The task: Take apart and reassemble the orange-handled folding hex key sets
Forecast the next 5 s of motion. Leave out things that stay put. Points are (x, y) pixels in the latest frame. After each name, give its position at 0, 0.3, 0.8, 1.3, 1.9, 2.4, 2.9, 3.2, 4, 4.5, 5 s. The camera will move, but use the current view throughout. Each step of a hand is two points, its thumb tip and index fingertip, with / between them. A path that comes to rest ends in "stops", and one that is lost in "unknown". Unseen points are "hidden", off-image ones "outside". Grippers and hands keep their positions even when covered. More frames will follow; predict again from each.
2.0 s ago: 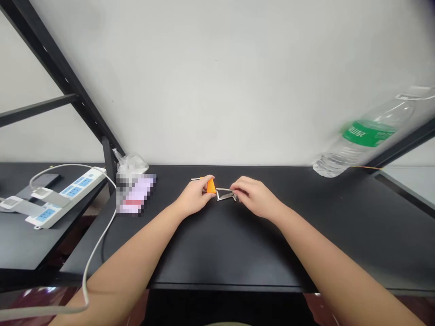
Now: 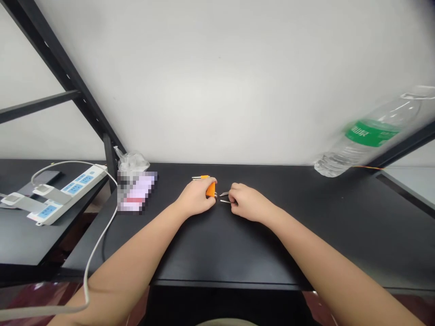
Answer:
right hand: (236, 203)/(236, 205) (235, 194)/(231, 196) (233, 195)/(226, 198) (231, 194)/(223, 197) (231, 194)/(226, 195) (239, 203)/(240, 205) (233, 191)/(230, 195) (234, 190)/(229, 194) (231, 192)/(228, 195) (227, 194)/(220, 194) (236, 194)/(232, 195)

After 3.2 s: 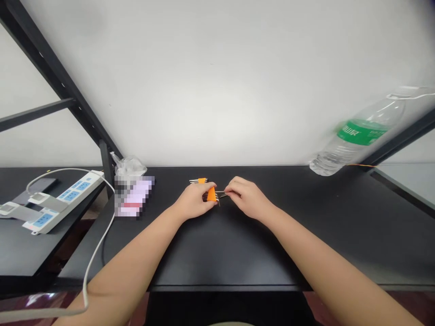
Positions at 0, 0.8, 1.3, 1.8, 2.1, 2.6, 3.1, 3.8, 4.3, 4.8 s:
right hand: (231, 192)/(227, 196) (228, 194)/(226, 197) (224, 197)/(218, 196) (234, 196)/(230, 197) (239, 204)/(240, 207) (232, 196)/(227, 198) (231, 197)/(224, 201) (233, 196)/(226, 200) (233, 197)/(225, 200) (226, 193)/(229, 194)

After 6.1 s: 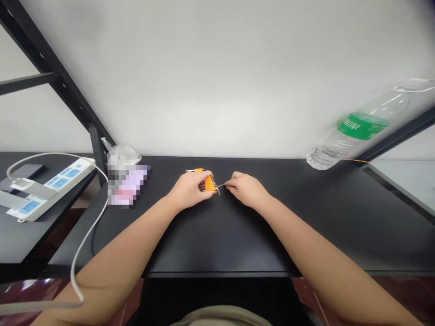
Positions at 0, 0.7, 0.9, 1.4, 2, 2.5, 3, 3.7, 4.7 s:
left hand: (214, 192)/(212, 184) (213, 193)/(216, 177) (213, 193)/(216, 175) (212, 193)/(218, 176) (215, 197)/(219, 186) (214, 195)/(218, 182) (219, 197)/(219, 190) (218, 194)/(224, 181) (214, 191)/(218, 176)
right hand: (230, 186)/(226, 189) (233, 189)/(235, 193) (233, 188)/(233, 191) (229, 188)/(224, 188) (227, 186)/(222, 189) (228, 184)/(222, 188) (222, 187)/(219, 188) (221, 183)/(221, 191) (232, 186)/(225, 187)

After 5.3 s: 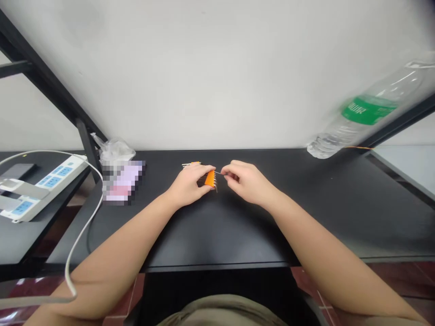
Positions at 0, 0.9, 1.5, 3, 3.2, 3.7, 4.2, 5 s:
orange hex key holder: (210, 178) (211, 183) (210, 182) (213, 185) (215, 189) (229, 171) (232, 162) (232, 162)
orange hex key holder: (194, 163) (194, 163) (194, 163) (194, 163) (194, 163) (194, 168) (200, 178) (201, 186)
left hand: (211, 186)/(216, 170) (214, 191)/(218, 175) (211, 188)/(218, 174) (217, 193)/(222, 181) (221, 195)/(225, 184) (203, 178)/(200, 158) (205, 187)/(207, 174) (205, 195)/(203, 185)
right hand: (230, 178)/(223, 179) (228, 181)/(221, 185) (229, 178)/(222, 181) (223, 181)/(220, 178) (219, 181)/(224, 178) (231, 171)/(225, 170) (223, 176)/(218, 166) (214, 183)/(213, 178)

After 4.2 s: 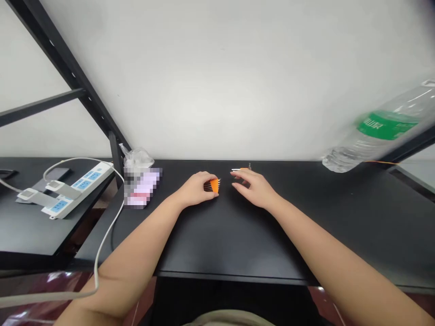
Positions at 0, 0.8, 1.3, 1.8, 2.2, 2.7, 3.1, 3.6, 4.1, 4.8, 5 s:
orange hex key holder: (215, 186) (216, 193) (219, 194) (213, 188) (214, 189) (214, 189) (214, 189) (221, 187) (215, 191) (212, 183) (212, 181)
bunch of silver hex keys: hidden (225, 191) (229, 191) (230, 187) (233, 185) (236, 185) (233, 187) (227, 192) stops
left hand: (218, 195)/(220, 182) (219, 202)/(217, 193) (222, 204)/(219, 195) (216, 198)/(214, 190) (218, 198)/(215, 190) (218, 198)/(215, 190) (218, 198)/(215, 190) (223, 196)/(224, 185) (219, 200)/(218, 188) (216, 191)/(215, 182) (216, 190)/(216, 181)
right hand: (236, 185)/(230, 175) (228, 191)/(226, 186) (229, 195)/(228, 190) (237, 188)/(236, 188) (240, 184)/(238, 187) (244, 180)/(243, 184) (237, 191)/(236, 188) (227, 193)/(224, 192) (230, 193)/(235, 200) (233, 195)/(233, 187) (232, 199)/(228, 190)

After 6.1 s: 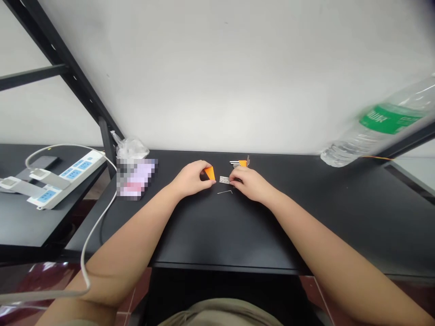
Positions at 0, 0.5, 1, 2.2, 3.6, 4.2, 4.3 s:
right hand: (234, 181)/(233, 185) (235, 185)/(230, 182) (231, 186)/(232, 188) (251, 181)/(248, 178) (241, 182)/(239, 182) (246, 183)/(246, 182) (243, 179)/(238, 179)

